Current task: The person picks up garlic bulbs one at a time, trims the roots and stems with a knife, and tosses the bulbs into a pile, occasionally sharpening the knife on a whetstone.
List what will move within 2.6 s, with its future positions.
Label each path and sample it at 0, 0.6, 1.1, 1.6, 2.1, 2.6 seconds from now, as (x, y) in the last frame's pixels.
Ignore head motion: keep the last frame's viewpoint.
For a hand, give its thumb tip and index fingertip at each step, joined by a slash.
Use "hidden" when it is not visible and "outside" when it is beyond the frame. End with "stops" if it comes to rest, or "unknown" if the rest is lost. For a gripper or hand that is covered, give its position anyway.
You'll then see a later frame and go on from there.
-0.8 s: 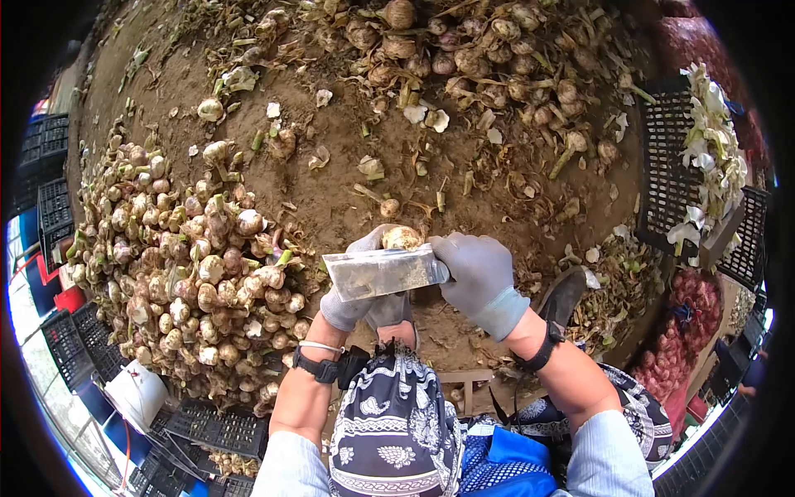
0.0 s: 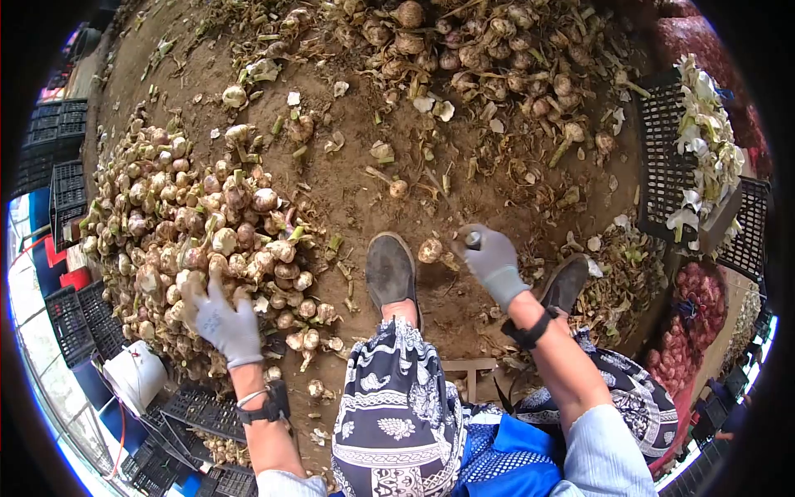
broad steel knife: (465, 241) (433, 204) (390, 222) (386, 242) (437, 201) (457, 181)
garlic bulb: (430, 251) (407, 221) (393, 221) (391, 216) (397, 235) (265, 236)
left hand: (235, 289)/(222, 269) (413, 231)/(402, 202) (404, 242)/(399, 215) (403, 242)/(387, 206) (409, 252)/(401, 214) (299, 246)/(282, 219)
right hand: (453, 242)/(463, 232) (420, 226)/(423, 209) (419, 239)/(418, 217) (437, 244)/(431, 229) (464, 233)/(456, 222) (439, 221)/(444, 215)

